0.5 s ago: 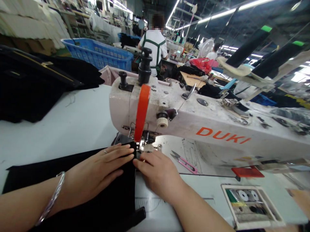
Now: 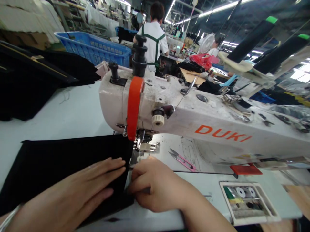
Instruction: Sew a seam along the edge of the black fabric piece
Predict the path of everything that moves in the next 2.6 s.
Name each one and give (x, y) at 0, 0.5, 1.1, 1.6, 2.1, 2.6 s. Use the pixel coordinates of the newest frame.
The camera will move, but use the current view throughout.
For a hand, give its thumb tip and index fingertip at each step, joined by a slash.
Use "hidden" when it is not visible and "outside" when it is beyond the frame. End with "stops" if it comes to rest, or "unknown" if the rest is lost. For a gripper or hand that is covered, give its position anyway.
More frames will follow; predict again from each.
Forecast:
black fabric zipper pouch: (68, 174) (69, 172) (83, 139) (87, 127) (87, 134) (87, 124)
left hand: (99, 182)/(121, 173) (111, 203)/(125, 186) (124, 165)/(132, 154) (117, 155)/(124, 153) (121, 155)/(127, 158) unknown
right hand: (136, 188)/(132, 200) (136, 174)/(126, 177) (141, 163)/(131, 160) (142, 149)/(144, 153) (131, 161)/(129, 162) (139, 152)/(133, 154)

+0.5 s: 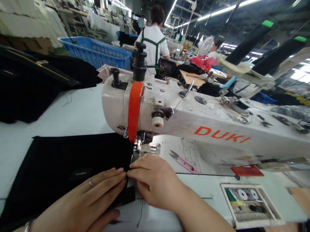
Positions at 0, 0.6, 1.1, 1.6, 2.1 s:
black fabric zipper pouch: (70, 174) (85, 142) (89, 130) (89, 136) (89, 126)
left hand: (111, 205)/(126, 188) (125, 167)/(132, 156) (118, 157)/(125, 155) (122, 157)/(128, 160) unknown
right hand: (136, 177)/(127, 180) (142, 165)/(132, 162) (143, 151)/(145, 155) (132, 163)/(130, 165) (140, 155)/(134, 156)

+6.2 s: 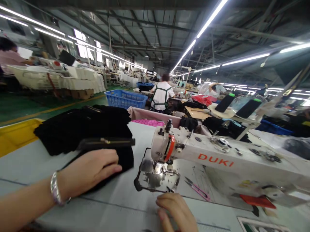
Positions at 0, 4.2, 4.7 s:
black fabric zipper pouch: (102, 161) (117, 173) (117, 173)
right hand: (155, 210)/(149, 202) (150, 185)/(148, 182) (150, 187)/(146, 183)

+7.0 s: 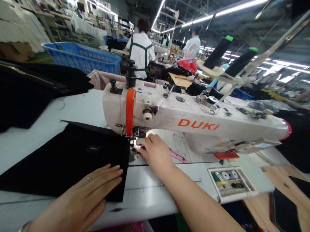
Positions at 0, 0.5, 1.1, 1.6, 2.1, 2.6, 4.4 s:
black fabric zipper pouch: (75, 161) (78, 162) (79, 162) (78, 164) (80, 149) (80, 148) (88, 118)
left hand: (100, 193)/(123, 180) (100, 185)/(114, 173) (94, 187)/(113, 174) (99, 196)/(124, 184) (104, 179)/(127, 172) (104, 183)/(122, 183) (117, 133)/(127, 140)
right hand: (140, 150)/(143, 149) (122, 199)/(122, 202) (119, 201)/(120, 207) (117, 202)/(120, 209) (118, 190)/(119, 192) (123, 190)/(121, 192) (130, 159)/(129, 154)

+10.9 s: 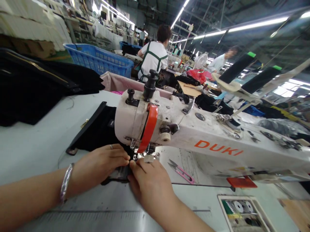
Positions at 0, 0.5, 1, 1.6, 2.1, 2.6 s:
black fabric zipper pouch: (99, 132) (102, 123) (90, 147) (67, 196) (69, 187) (68, 187)
right hand: (130, 174)/(130, 166) (135, 167)/(132, 166) (146, 164)/(143, 165) (134, 183)/(128, 189) (131, 206)/(125, 215) (133, 217)/(144, 226)

